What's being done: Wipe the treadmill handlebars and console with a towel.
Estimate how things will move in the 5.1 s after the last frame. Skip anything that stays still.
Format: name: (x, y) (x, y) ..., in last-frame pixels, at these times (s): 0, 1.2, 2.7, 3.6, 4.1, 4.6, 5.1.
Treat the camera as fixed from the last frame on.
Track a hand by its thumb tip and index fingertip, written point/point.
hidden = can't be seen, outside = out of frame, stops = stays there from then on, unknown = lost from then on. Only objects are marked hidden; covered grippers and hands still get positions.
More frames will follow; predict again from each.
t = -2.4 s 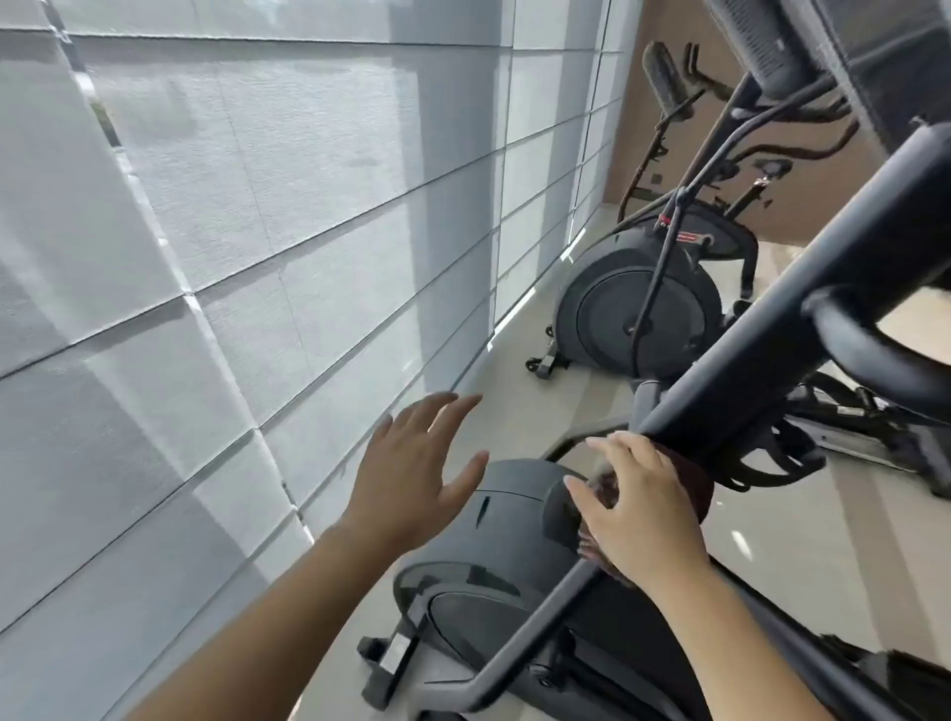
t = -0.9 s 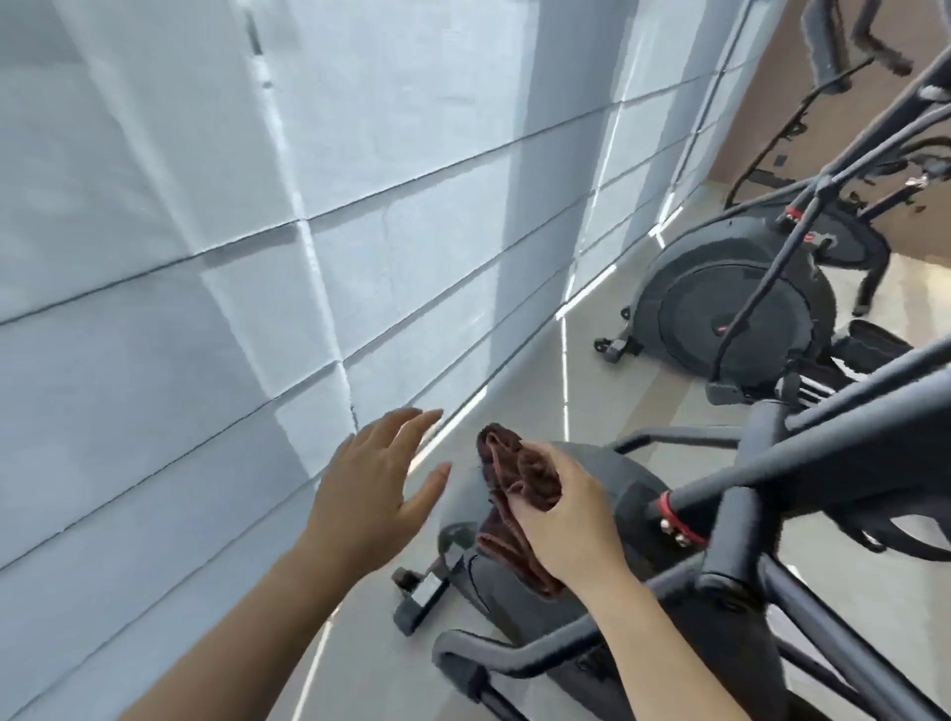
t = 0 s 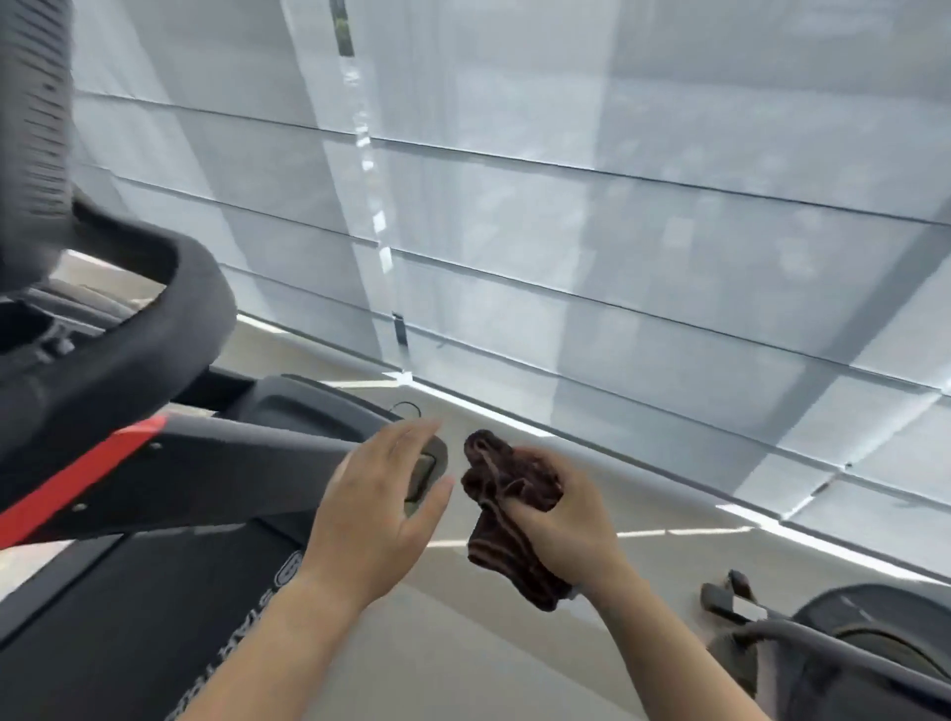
dark brown towel: (514, 516) outside outside outside outside outside outside

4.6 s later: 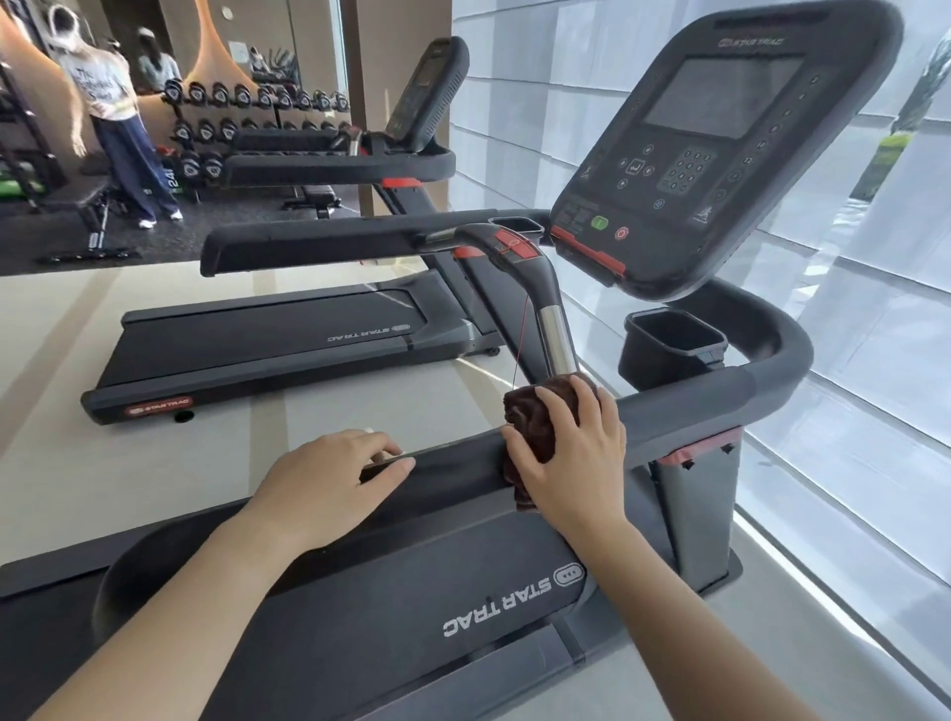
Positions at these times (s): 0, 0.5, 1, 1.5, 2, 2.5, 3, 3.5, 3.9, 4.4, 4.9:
dark brown towel: (541, 433) (466, 455) (351, 489) (311, 502) (279, 511) (157, 541) (214, 520) (314, 485) (365, 448) (445, 435) (626, 381)
left hand: (409, 455)/(405, 457) (310, 481)/(315, 489) (228, 508)/(263, 502) (224, 507)/(263, 498) (200, 516)/(228, 511) (22, 509)/(55, 514) (148, 470)/(168, 479) (251, 427)/(268, 437) (334, 377)/(341, 388) (391, 315)/(402, 331) (594, 291)/(605, 299)
right hand: (511, 426)/(536, 393) (434, 464)/(461, 426) (320, 476)/(358, 436) (287, 489)/(330, 454) (245, 496)/(296, 452) (141, 497)/(198, 465) (202, 479)/(254, 450) (303, 447)/(348, 421) (354, 433)/(398, 406) (419, 435)/(462, 410) (600, 382)/(635, 361)

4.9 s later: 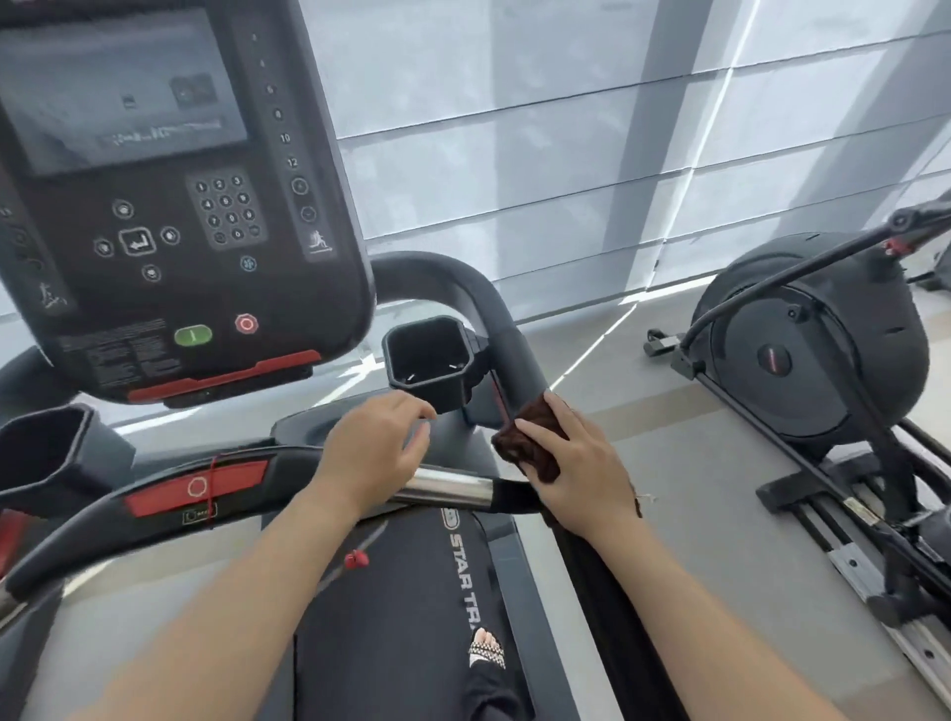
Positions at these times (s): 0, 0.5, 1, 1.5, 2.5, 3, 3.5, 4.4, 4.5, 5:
dark brown towel: (538, 444) (533, 406) (447, 345) (443, 363) (437, 335) (437, 332) (392, 339) (433, 371) (431, 365) (409, 374)
left hand: (423, 428)/(431, 419) (415, 413)/(419, 417) (339, 401)/(350, 400) (342, 395)/(350, 392) (343, 397)/(349, 393) (343, 396)/(350, 394) (339, 393)/(346, 390) (337, 399)/(342, 399) (339, 398)/(343, 399) (332, 395)/(339, 391)
right hand: (525, 468)/(516, 425) (518, 441)/(523, 390) (434, 350)/(434, 313) (434, 369)/(434, 348) (424, 339)/(421, 302) (425, 330)/(423, 302) (382, 334)/(369, 307) (444, 388)/(425, 352) (435, 382)/(422, 346) (419, 382)/(398, 344)

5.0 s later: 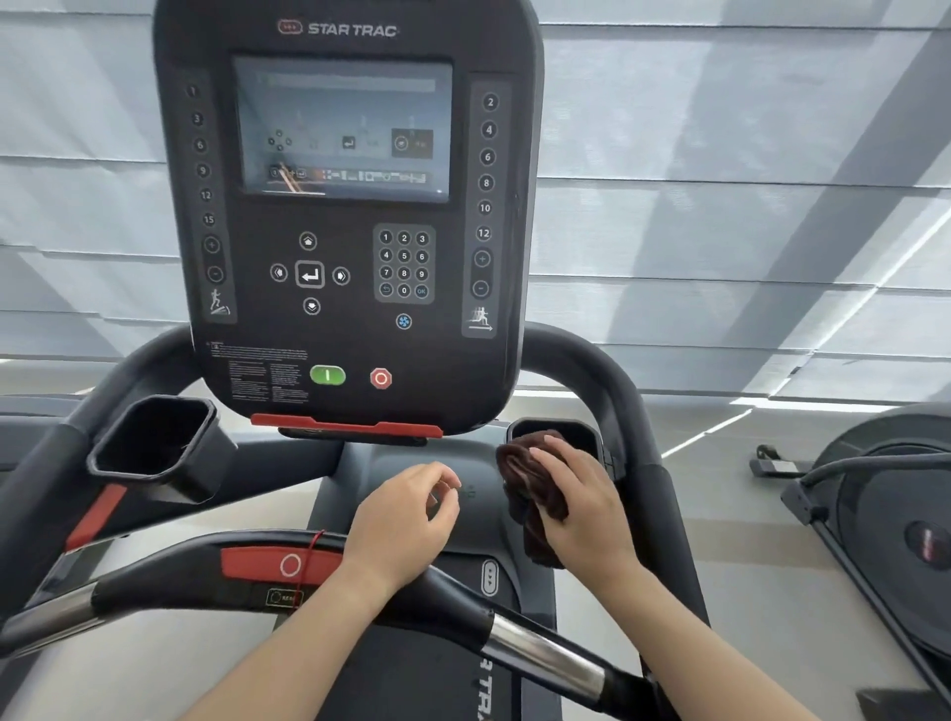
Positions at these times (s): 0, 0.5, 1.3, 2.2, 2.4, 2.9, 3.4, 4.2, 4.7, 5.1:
dark brown towel: (535, 489) (498, 481) (508, 497) (572, 656) (540, 646) (519, 641) (550, 645) (549, 654) (545, 669) (453, 628)
left hand: (451, 494)/(459, 493) (414, 476)/(421, 470) (409, 474)/(415, 471) (424, 488)/(430, 489) (422, 491)/(433, 496) (432, 521)/(445, 531) (429, 519)/(434, 532) (427, 514)/(431, 525) (425, 510)/(428, 523) (396, 504)/(398, 516)
right hand: (542, 501)/(533, 451) (509, 533)/(485, 478) (513, 512)/(493, 468) (555, 627)/(557, 579) (532, 634)/(543, 588) (504, 627)/(539, 591) (551, 619)/(576, 600) (524, 675)/(561, 603) (538, 638)/(556, 591) (447, 596)/(460, 559)

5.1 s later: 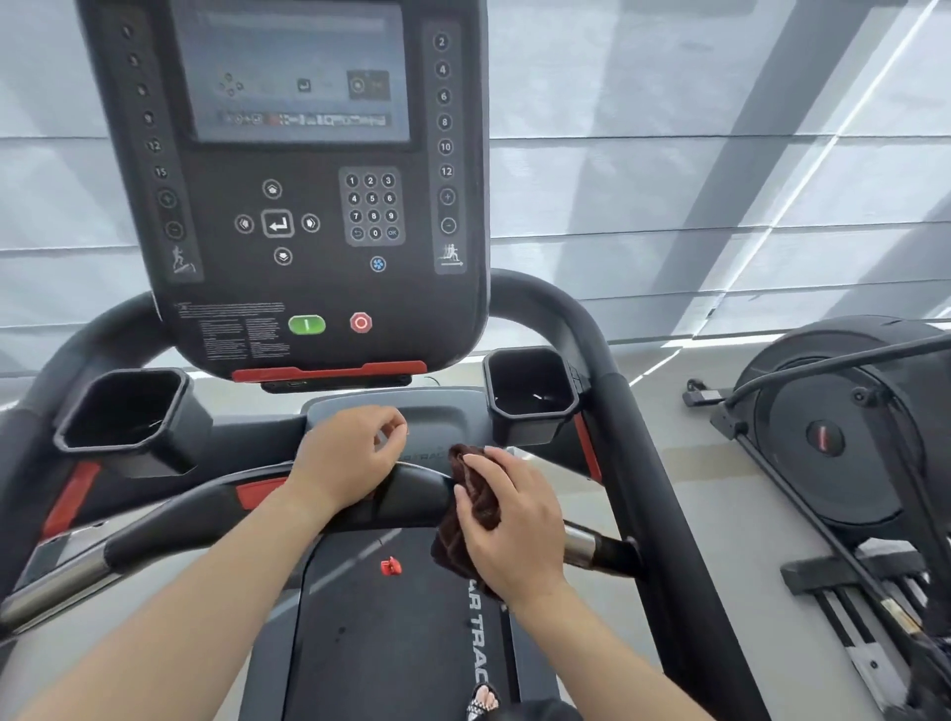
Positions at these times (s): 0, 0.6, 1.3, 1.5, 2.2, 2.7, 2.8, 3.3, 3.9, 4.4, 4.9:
dark brown towel: (470, 514) (389, 493) (390, 498) (353, 497) (224, 506) (59, 574) (59, 571) outside (97, 549) outside (144, 527)
left hand: (398, 427)/(402, 438) (294, 442)/(284, 474) (224, 462)/(214, 500) (211, 471)/(208, 509) (63, 542)/(79, 554) outside outside outside outside outside outside
right hand: (461, 490)/(466, 460) (355, 520)/(376, 448) (376, 464)/(381, 445) (346, 462)/(352, 439) (209, 482)/(216, 458) (39, 598)/(34, 562) (44, 591)/(47, 551) outside (88, 556)/(89, 524) outside (142, 510)/(141, 482)

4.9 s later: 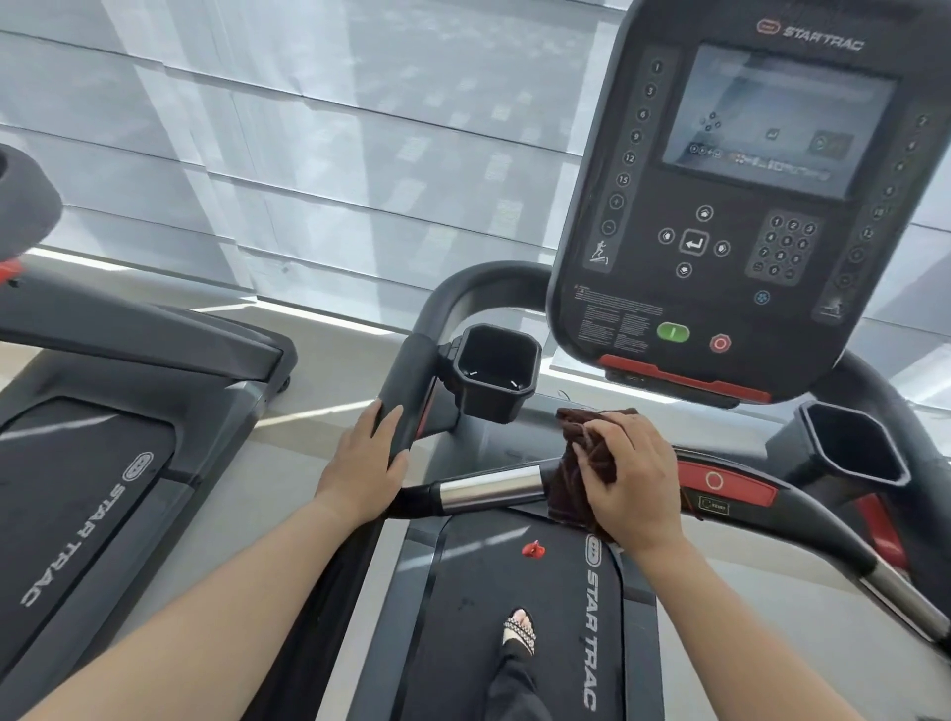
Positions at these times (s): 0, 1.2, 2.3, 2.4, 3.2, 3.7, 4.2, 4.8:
dark brown towel: (585, 467) (521, 366) (483, 332) (484, 330) (486, 320) (463, 345) (465, 359) (514, 377)
left hand: (404, 448)/(395, 404) (431, 378)/(416, 340) (434, 376)/(417, 335) (434, 377)/(417, 336) (436, 375)/(419, 334) (403, 371)/(390, 365) stops
right hand: (583, 452)/(589, 429) (513, 393)/(506, 361) (470, 334)/(468, 302) (464, 322)/(466, 295) (470, 306)/(471, 289) (446, 356)/(446, 325) (459, 378)/(455, 348) (525, 391)/(505, 360)

